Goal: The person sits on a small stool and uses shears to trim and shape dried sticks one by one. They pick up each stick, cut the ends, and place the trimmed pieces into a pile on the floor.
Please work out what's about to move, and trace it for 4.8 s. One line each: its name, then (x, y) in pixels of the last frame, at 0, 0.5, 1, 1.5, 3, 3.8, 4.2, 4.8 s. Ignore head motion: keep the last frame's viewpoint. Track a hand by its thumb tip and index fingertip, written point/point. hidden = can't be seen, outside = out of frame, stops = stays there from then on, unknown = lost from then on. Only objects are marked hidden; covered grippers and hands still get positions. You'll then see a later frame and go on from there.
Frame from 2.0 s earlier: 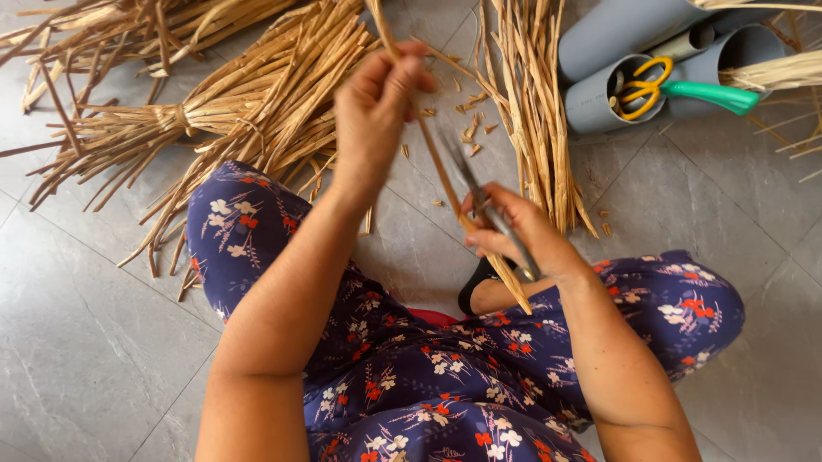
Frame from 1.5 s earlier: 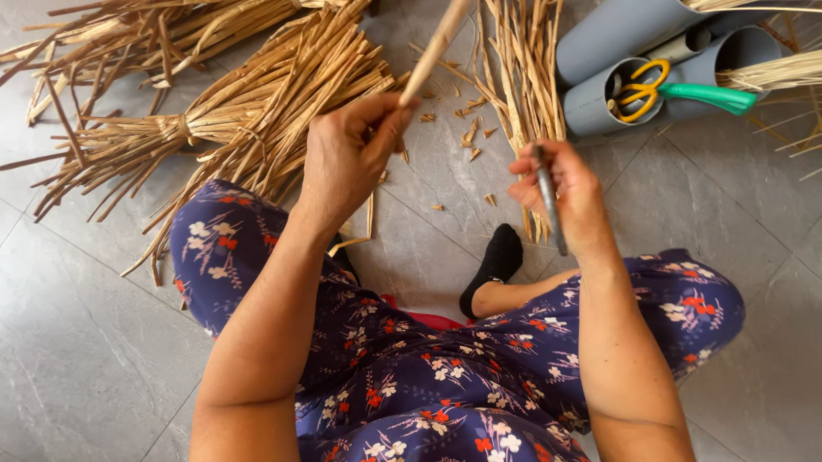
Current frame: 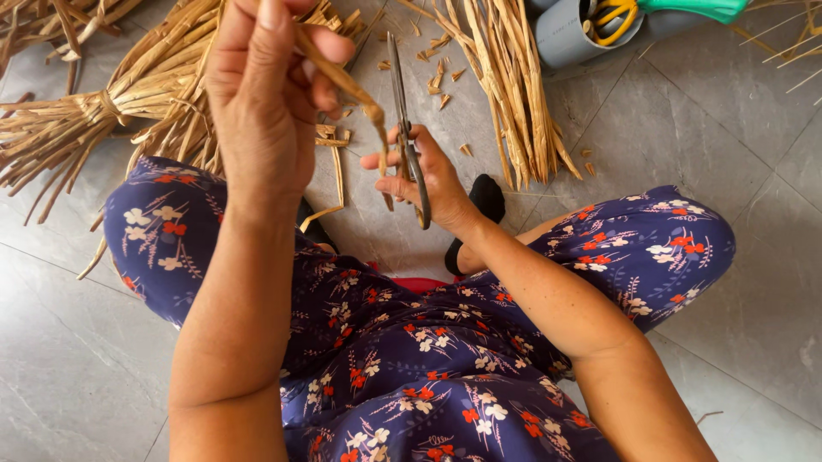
large metal shears: (405, 133) (517, 50) (529, 7) (470, 30) (512, 5) (457, 59) (445, 68) (438, 65)
dried tan stick: (360, 98) (510, 48) hidden hidden hidden hidden hidden hidden
dried tan stick: hidden hidden hidden hidden (422, 113) (404, 97) (414, 109) (423, 111)
left hand: (262, 13)/(292, 30) (242, 14)/outside outside/(211, 3) (229, 62)/(225, 57) (421, 36)/outside (389, 44)/(394, 19) (390, 46)/(393, 25) (376, 36)/(385, 36)
right hand: (378, 182)/(390, 145) (506, 59)/(517, 32) (500, 40)/(520, 8) (468, 83)/(475, 30) (444, 58)/(484, 4) (417, 138)/(449, 36) (401, 144)/(442, 40) (396, 126)/(436, 38)

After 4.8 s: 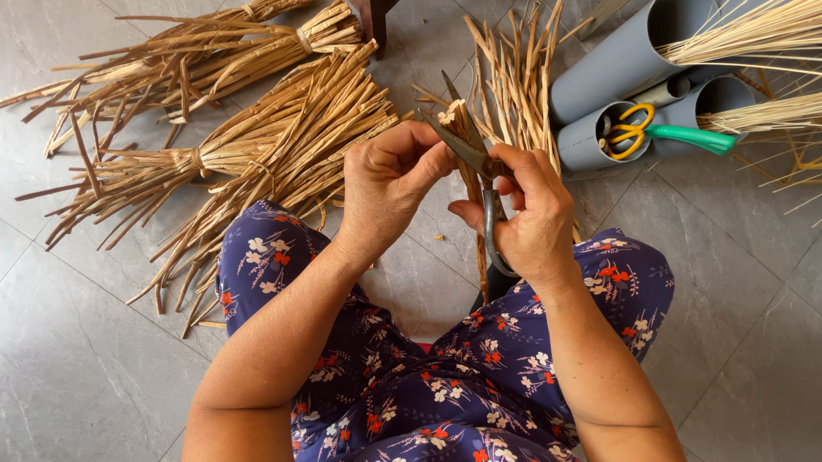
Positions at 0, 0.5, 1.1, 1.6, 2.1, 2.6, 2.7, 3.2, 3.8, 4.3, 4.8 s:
large metal shears: (488, 167) (490, 168) (474, 168) (469, 173) (513, 148) (532, 136) (558, 140) (557, 193) (498, 154) (492, 138) (547, 132)
dried tan stick: (475, 199) (476, 205) (463, 211) (453, 216) (447, 196) (466, 178) (492, 152) (561, 155) hidden hidden hidden
left hand: (448, 144)/(453, 143) (453, 148)/(457, 154) (444, 156)/(446, 160) (436, 161)/(437, 163) (443, 162)/(444, 155) (516, 253)/(527, 240) (520, 269)/(538, 256) (428, 190)/(433, 184) (332, 115)/(327, 119) (343, 113)/(335, 119) (432, 68)/(445, 63)
right hand: (449, 206)/(489, 148) (451, 210)/(490, 149) (441, 214)/(476, 157) (444, 220)/(471, 169) (469, 190)/(485, 154) (488, 185)/(497, 152) (511, 194)/(526, 153) (563, 221)/(565, 193) (493, 190)/(509, 153) (483, 172)/(499, 131) (510, 158)/(533, 125)

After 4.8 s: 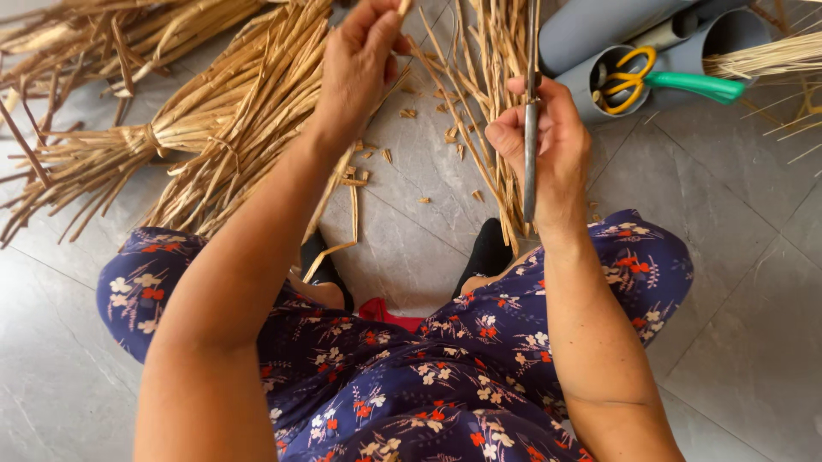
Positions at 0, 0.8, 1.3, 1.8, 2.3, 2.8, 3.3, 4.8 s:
large metal shears: (532, 92) (483, 133) (477, 136) (542, 97) (709, 132) (783, 218) (732, 162) (602, 97)
dried tan stick: (399, 15) (427, 192) (426, 186) (452, 145) (500, 149) (484, 121) (471, 141) hidden
left hand: (396, 19)/(412, 11) (430, 169)/(452, 162) (426, 166)/(446, 160) (435, 167)/(442, 161) (441, 151)/(449, 145) (488, 125)/(515, 115) (374, 94)/(358, 74) (447, 186)/(449, 177)
right hand: (490, 127)/(515, 85) (443, 184)/(474, 121) (439, 179)/(463, 134) (475, 155)/(504, 104) (636, 144)/(676, 119) (787, 182)/(752, 174) (695, 151)/(716, 125) (524, 161)/(554, 92)

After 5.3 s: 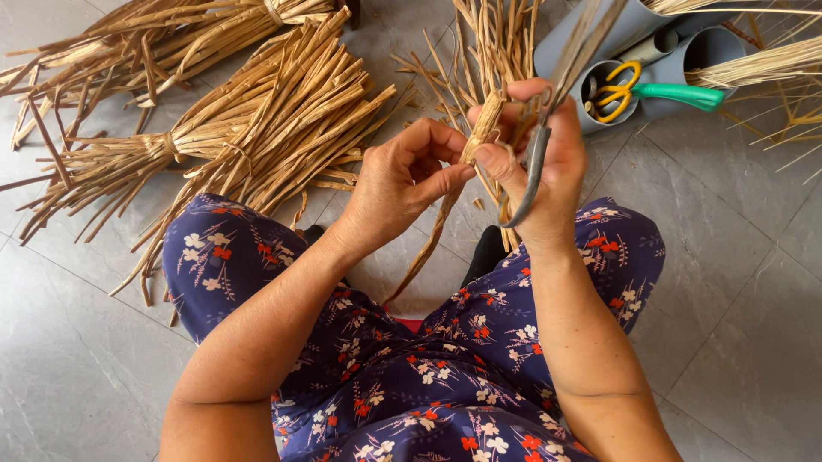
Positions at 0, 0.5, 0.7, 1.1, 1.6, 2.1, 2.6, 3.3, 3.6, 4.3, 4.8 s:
large metal shears: (550, 103) (500, 135) (491, 135) (505, 129) (488, 137) (507, 128) (521, 136) (471, 148) (460, 152) (458, 154) (449, 158)
thick dried tan stick: (452, 195) (425, 177) (430, 184) (428, 182) (435, 186) (430, 189) (465, 172) (443, 169) (446, 183) (446, 183) (440, 186)
left hand: (469, 171)/(462, 148) (427, 144)/(427, 133) (436, 152)/(434, 140) (433, 151)/(433, 127) (436, 143)/(439, 137) (434, 147)/(439, 141) (465, 166)/(466, 142) (417, 133)/(419, 122) (410, 129)/(412, 122) (410, 123)/(407, 128) (398, 127)/(397, 131)
right hand: (481, 150)/(522, 96) (455, 163)/(509, 111) (454, 155)/(504, 108) (458, 161)/(492, 121) (448, 156)/(496, 116) (458, 161)/(485, 127) (465, 162)/(500, 121) (435, 201)/(471, 124) (425, 203)/(460, 134) (423, 202)/(454, 140) (421, 204)/(450, 149)

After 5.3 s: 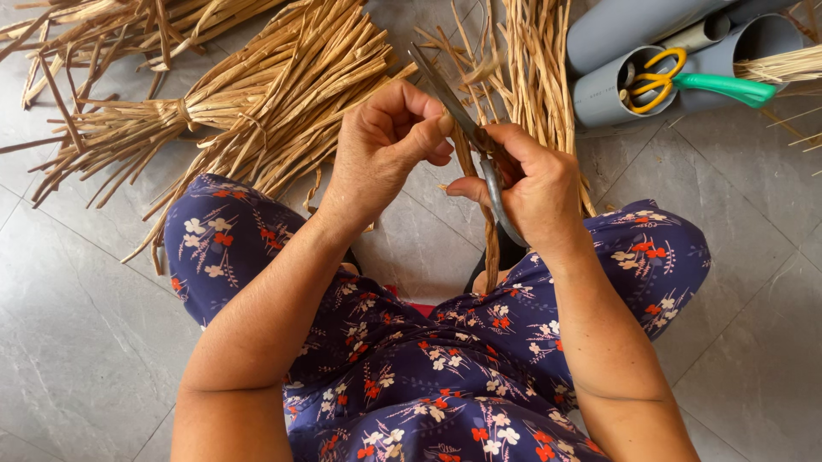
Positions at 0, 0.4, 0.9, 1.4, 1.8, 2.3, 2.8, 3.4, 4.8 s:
large metal shears: (479, 139) (527, 113) (559, 148) (551, 154) (516, 133) (590, 95) (627, 115) (560, 125) (502, 147)
thick dried tan stick: (473, 180) (497, 160) (566, 121) hidden hidden hidden hidden hidden hidden
flat dried tan stick: hidden hidden hidden hidden hidden (481, 6) (544, 142) (475, 164) (478, 167)
left hand: (443, 118)/(440, 121) (476, 192)/(468, 186) (500, 237)/(506, 229) (361, 89)/(360, 93) (350, 59)/(345, 53) (474, 7)/outside (527, 166)/(516, 143) (483, 128)/(490, 112) (469, 118)/(468, 115)
right hand: (448, 190)/(478, 135) (518, 149)/(502, 136) (550, 163)/(562, 142) (533, 177)/(555, 148) (500, 164)/(520, 128) (541, 121)/(571, 85) (546, 147)/(588, 106) (508, 174)/(543, 110) (457, 192)/(490, 132)

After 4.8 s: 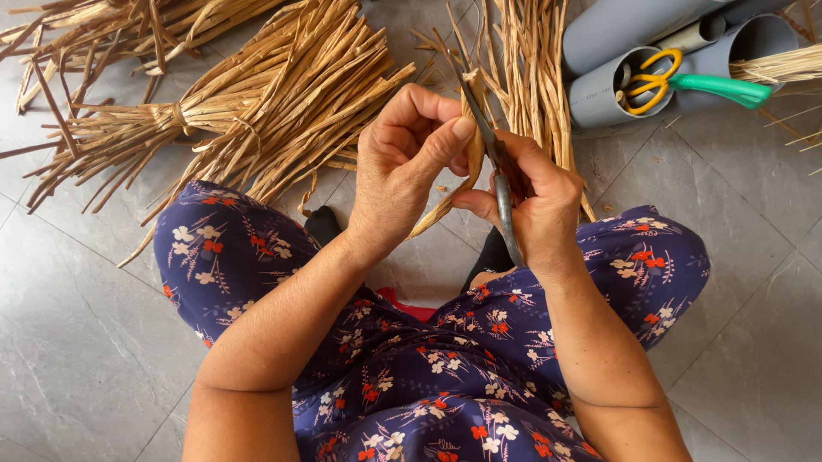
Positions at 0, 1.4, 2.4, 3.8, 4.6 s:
large metal shears: (495, 151) (503, 153) (668, 252) (671, 133) (588, 107)
flat dried tan stick: (470, 173) (440, 219) (549, 240) hidden hidden
left hand: (461, 124)/(460, 120) (545, 253)/(555, 247) (565, 264)/(582, 193) (214, 103)/(214, 90) (314, 105)/(325, 135)
right hand: (451, 197)/(482, 136) (508, 194)/(496, 145) (651, 293)/(633, 265) (625, 151)/(658, 125) (545, 134)/(573, 100)

